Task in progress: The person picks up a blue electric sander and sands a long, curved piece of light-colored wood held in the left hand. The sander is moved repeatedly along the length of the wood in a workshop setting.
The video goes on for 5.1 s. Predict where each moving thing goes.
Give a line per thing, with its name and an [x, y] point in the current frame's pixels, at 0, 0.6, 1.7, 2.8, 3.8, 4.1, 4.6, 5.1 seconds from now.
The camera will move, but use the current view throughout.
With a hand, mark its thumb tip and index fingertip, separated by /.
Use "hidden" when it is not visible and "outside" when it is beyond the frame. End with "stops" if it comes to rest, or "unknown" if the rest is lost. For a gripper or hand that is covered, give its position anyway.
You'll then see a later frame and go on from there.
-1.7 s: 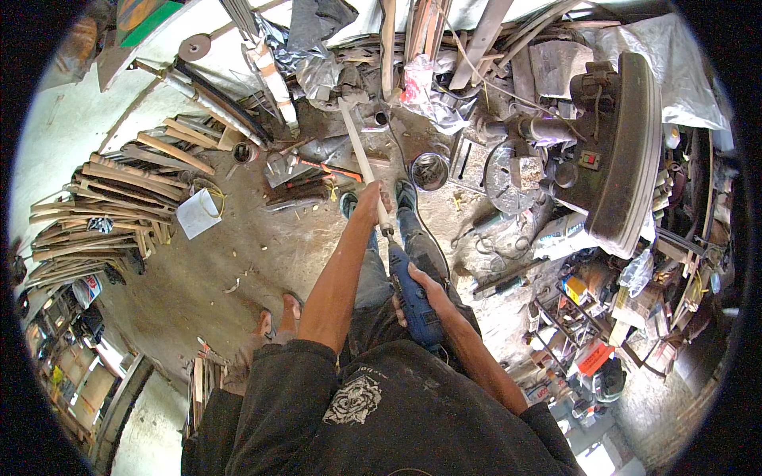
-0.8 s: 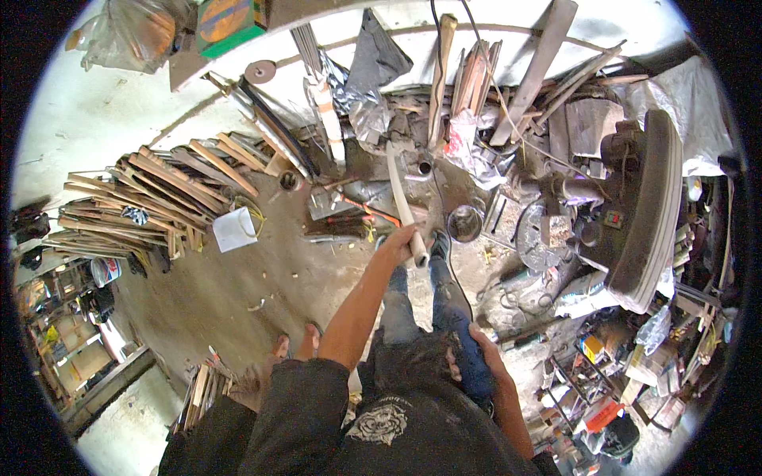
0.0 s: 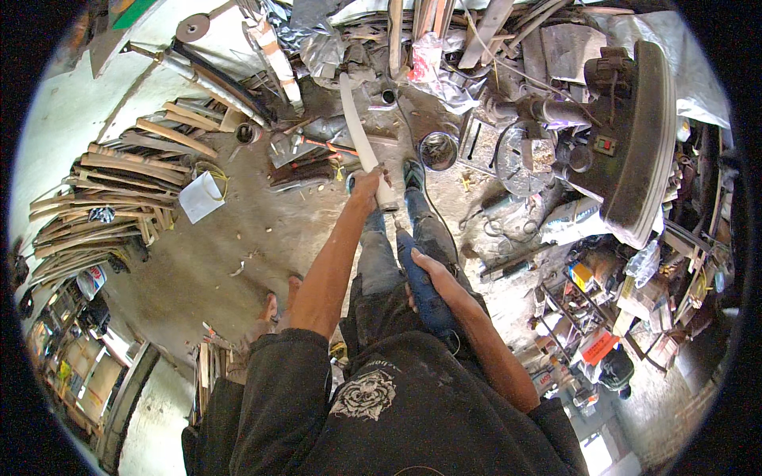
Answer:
long curved light-colored wooden piece: [361, 144] [363, 145] [360, 145] [374, 133] [368, 138] stops
left hand: [382, 166]/[383, 167] [380, 164]/[381, 169] [374, 161]/[379, 170] [393, 139]/[394, 150] [388, 152]/[389, 161] stops
right hand: [416, 251]/[409, 274] [413, 245]/[405, 271] [417, 242]/[409, 269] [427, 251]/[419, 268] [415, 248]/[413, 258] [414, 242]/[406, 259] [415, 235]/[407, 262] [416, 235]/[408, 262]

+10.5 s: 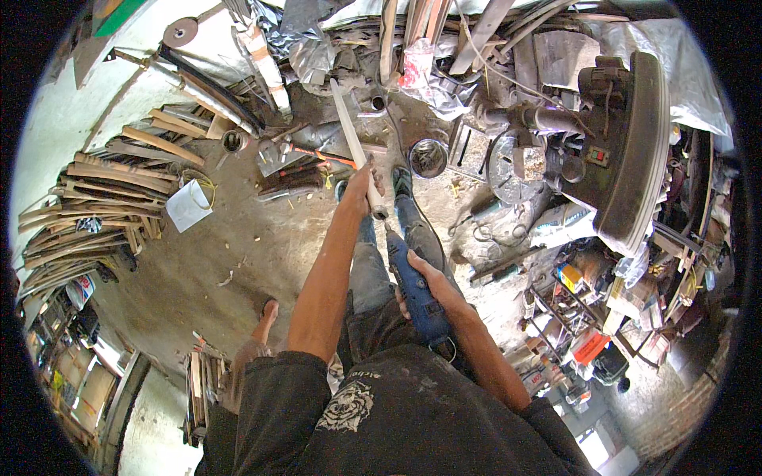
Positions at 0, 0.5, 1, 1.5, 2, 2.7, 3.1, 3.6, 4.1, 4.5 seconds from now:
long curved light-colored wooden piece: [356, 149] [356, 148] [356, 148] [355, 146] [354, 146] [361, 107] [358, 102] [358, 133] [368, 161] [368, 161]
blue electric rotary sander: [417, 290] [415, 289] [413, 290] [412, 289] [411, 288] [450, 314] [454, 316] [453, 313] [429, 317] [423, 312]
left hand: [371, 159]/[374, 166] [372, 157]/[374, 168] [371, 156]/[375, 167] [371, 154]/[372, 168] [368, 153]/[371, 165] [345, 81]/[365, 94] [340, 77]/[368, 96] [342, 103]/[362, 118] [370, 164]/[381, 176] [370, 164]/[381, 177]
right hand: [411, 254]/[398, 280] [411, 253]/[397, 280] [408, 254]/[393, 281] [410, 250]/[395, 281] [407, 252]/[392, 279] [449, 276]/[426, 294] [453, 279]/[429, 293] [462, 277]/[435, 300] [431, 281]/[411, 306] [424, 277]/[408, 305]

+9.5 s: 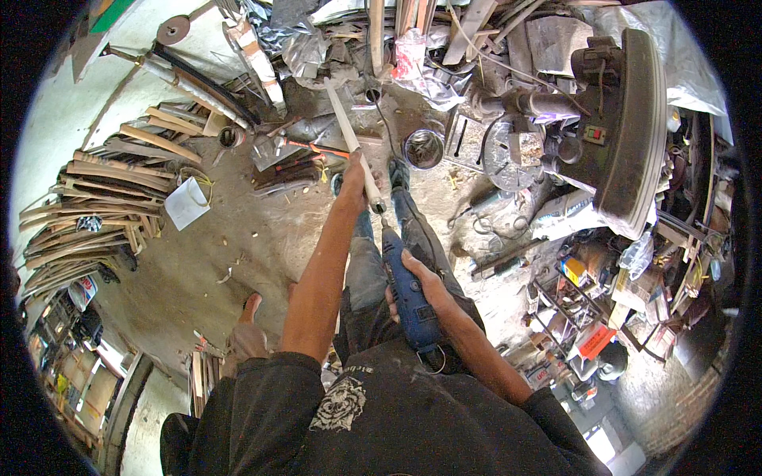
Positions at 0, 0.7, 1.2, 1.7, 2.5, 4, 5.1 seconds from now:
long curved light-colored wooden piece: [352, 144] [354, 144] [352, 146] [350, 145] [335, 108] [336, 125] [365, 140]
blue electric rotary sander: [410, 292] [411, 292] [409, 292] [406, 292] [443, 296] [436, 292] [414, 285]
left hand: [356, 146]/[368, 161] [357, 149]/[370, 164] [355, 146]/[368, 163] [354, 147]/[365, 166] [329, 85]/[342, 96] [341, 128]/[346, 137] [383, 168]/[386, 168]
right hand: [407, 253]/[391, 276] [408, 252]/[391, 276] [407, 251]/[390, 278] [403, 252]/[387, 275] [451, 257]/[426, 282] [441, 252]/[419, 279] [411, 248]/[399, 273]

